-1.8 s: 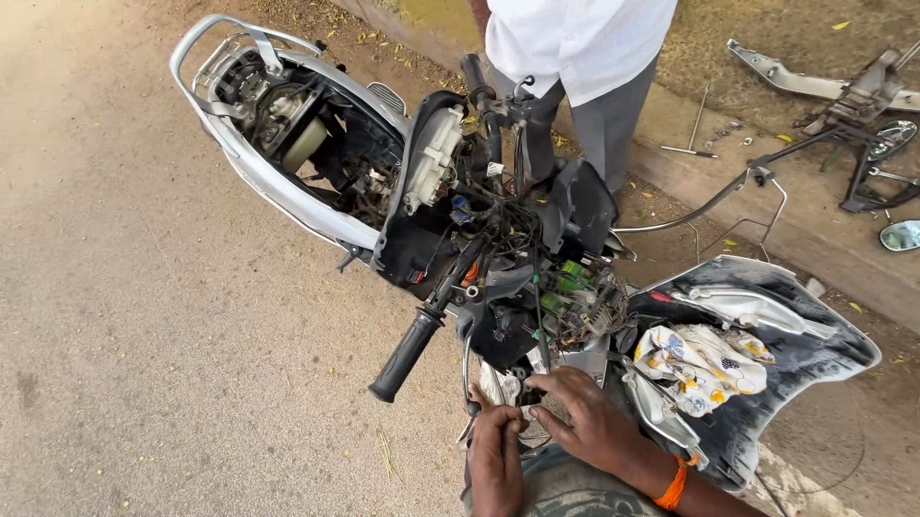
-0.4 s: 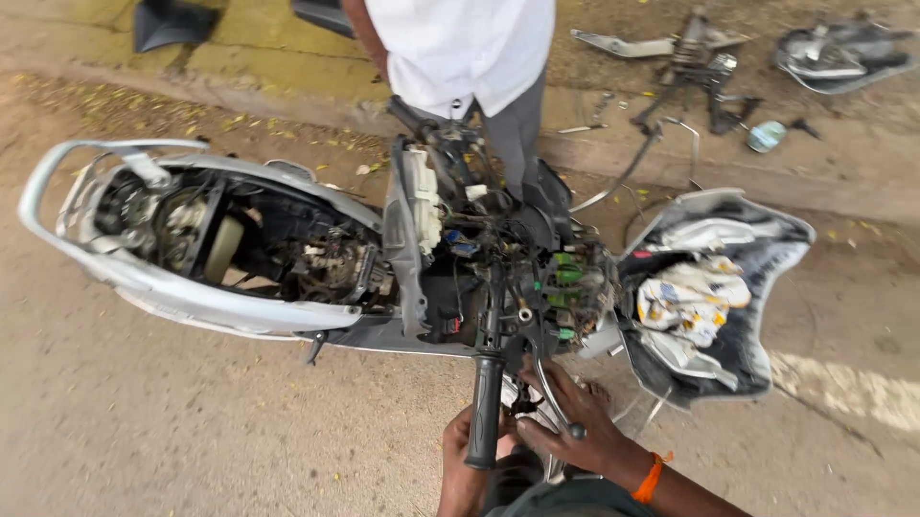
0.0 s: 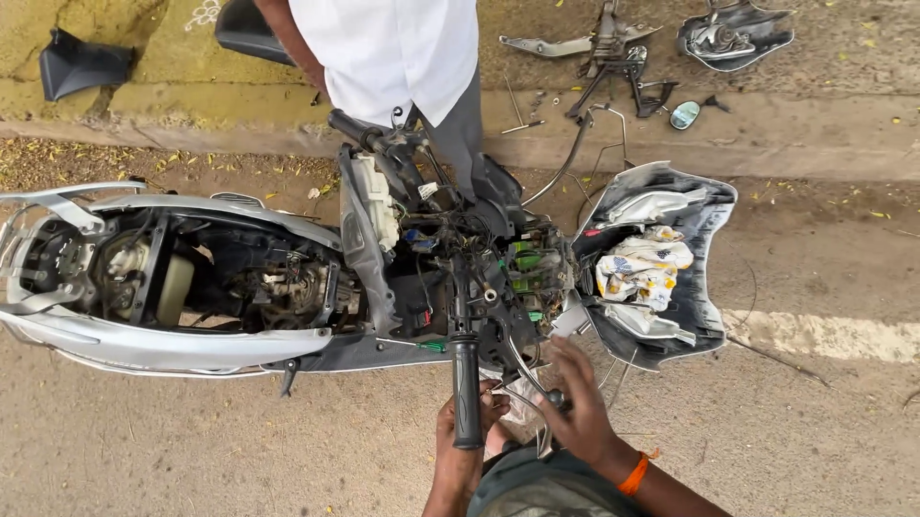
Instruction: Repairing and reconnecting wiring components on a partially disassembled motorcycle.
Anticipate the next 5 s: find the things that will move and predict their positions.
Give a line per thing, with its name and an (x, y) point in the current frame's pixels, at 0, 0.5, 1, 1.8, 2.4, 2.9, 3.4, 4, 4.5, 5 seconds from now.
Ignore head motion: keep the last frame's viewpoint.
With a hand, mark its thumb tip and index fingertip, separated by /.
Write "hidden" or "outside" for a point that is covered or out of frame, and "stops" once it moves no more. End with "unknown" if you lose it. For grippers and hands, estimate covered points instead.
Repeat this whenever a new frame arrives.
black throttle grip: (466, 392) (466, 392) (466, 392) (466, 392) (464, 399) (449, 409) (438, 415) (442, 409) (441, 408) (431, 411)
small black throttle housing: (503, 385) (501, 403) (501, 394) (501, 379) (516, 350) (496, 354) stops
left hand: (487, 397)/(490, 387) (498, 401)/(497, 394) (491, 400)/(491, 391) (489, 396)/(477, 377) (455, 396)/(474, 393) (444, 420)/(420, 406) (450, 434)/(417, 404) (458, 434)/(423, 398) (455, 434)/(422, 398) (446, 437)/(412, 403)
right hand: (532, 400)/(545, 353) (530, 397)/(541, 383) (509, 415)/(486, 387) (505, 403)/(496, 386) (498, 363)/(497, 347) (487, 361)/(486, 349) (486, 356)/(483, 348) stops

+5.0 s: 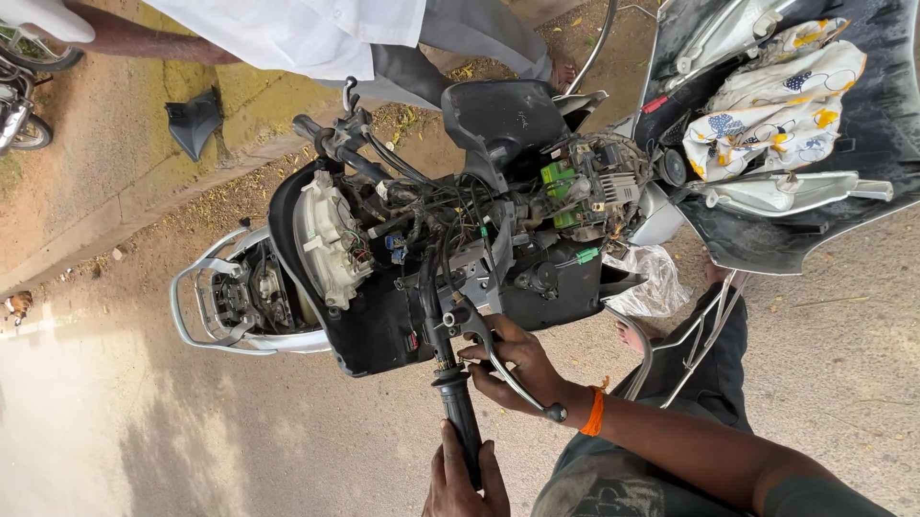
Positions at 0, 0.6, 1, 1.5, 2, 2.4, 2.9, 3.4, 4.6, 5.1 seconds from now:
black throttle grip: (460, 424) (462, 425) (453, 435) (456, 448) (454, 437) (462, 454) (469, 454) (476, 443) (485, 418) (465, 412)
small black throttle housing: (484, 355) (487, 352) (474, 360) (475, 378) (476, 381) (489, 377) (530, 333) (521, 338) (516, 337) (507, 329)
left hand: (483, 447)/(437, 423) (482, 449)/(439, 420) (473, 456)/(431, 429) (478, 463)/(432, 445) (474, 461)/(435, 434) (493, 477)/(447, 432) (516, 478)/(467, 416) (523, 460)/(468, 406) (514, 436)/(464, 401) (497, 422)/(451, 395)
right hand: (474, 368)/(463, 354) (478, 359)/(467, 351) (466, 374)/(455, 365) (473, 400)/(455, 375) (487, 402)/(475, 388) (507, 397)/(515, 345) (517, 314)/(516, 311) (532, 322)/(511, 340) (531, 320)/(521, 318) (497, 313)/(507, 319)

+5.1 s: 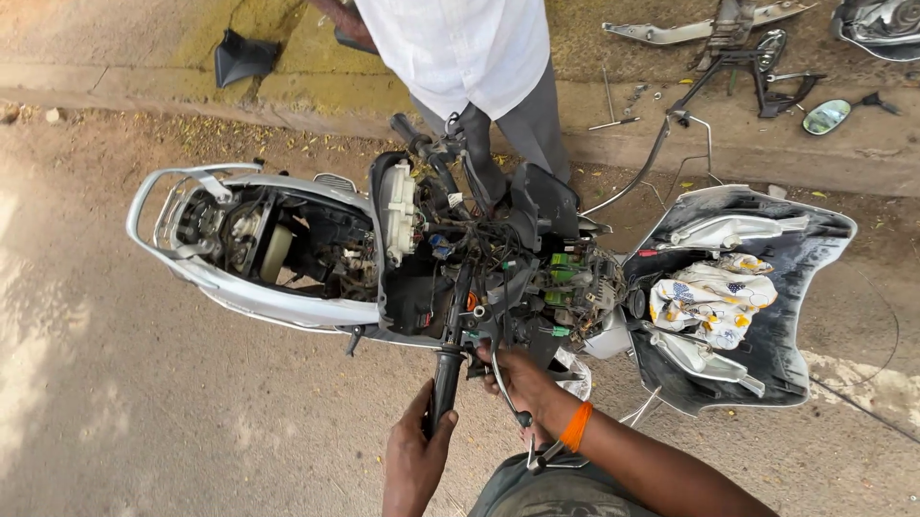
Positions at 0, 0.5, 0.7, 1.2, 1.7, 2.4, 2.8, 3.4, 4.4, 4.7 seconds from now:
black throttle grip: (444, 393) (437, 398) (430, 436) (430, 436) (430, 436) (430, 436) (430, 436) (430, 436) (443, 422) (429, 425)
small black throttle housing: (480, 365) (486, 365) (487, 366) (480, 379) (469, 378) (458, 380) (456, 379) (426, 374) (457, 378) (448, 384)
left hand: (452, 415)/(424, 385) (447, 422)/(425, 391) (428, 398)/(430, 373) (475, 416)/(478, 355) (473, 412)/(474, 373) (488, 390)/(458, 385) (456, 397)/(460, 362) (417, 371)/(437, 376) (450, 369)/(459, 377) (437, 371)/(446, 383)
right hand: (481, 350)/(482, 359) (491, 349)/(494, 351) (492, 352)/(492, 353) (499, 362)/(495, 360) (494, 342)/(477, 329) (510, 313)/(499, 338) (507, 306)/(495, 332) (490, 397)/(488, 422) (432, 455)/(464, 431) (419, 456)/(452, 429)

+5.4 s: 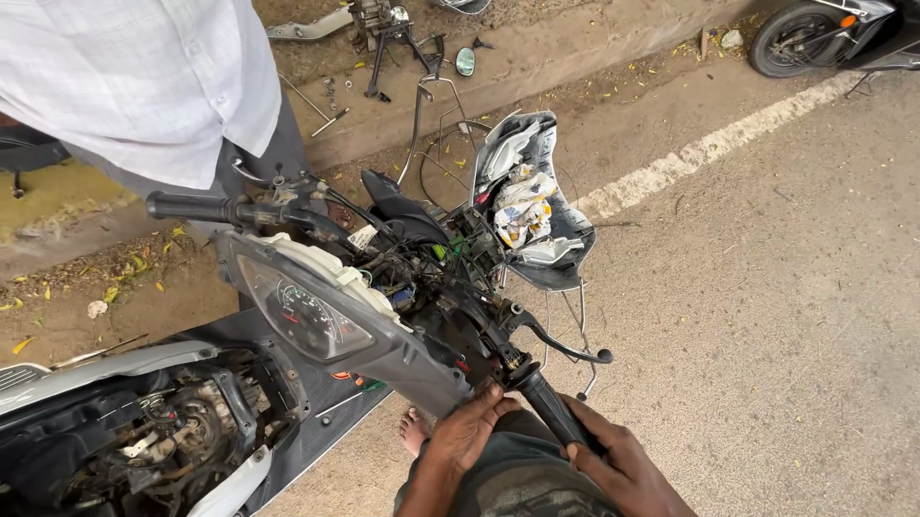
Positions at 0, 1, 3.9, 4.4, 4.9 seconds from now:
left hand: (493, 386)/(496, 376) (501, 380)/(512, 367) (249, 428)/(253, 417) (245, 437)/(249, 434) (270, 416)/(254, 427)
right hand: (567, 446)/(555, 402) (558, 438)/(560, 374) unknown

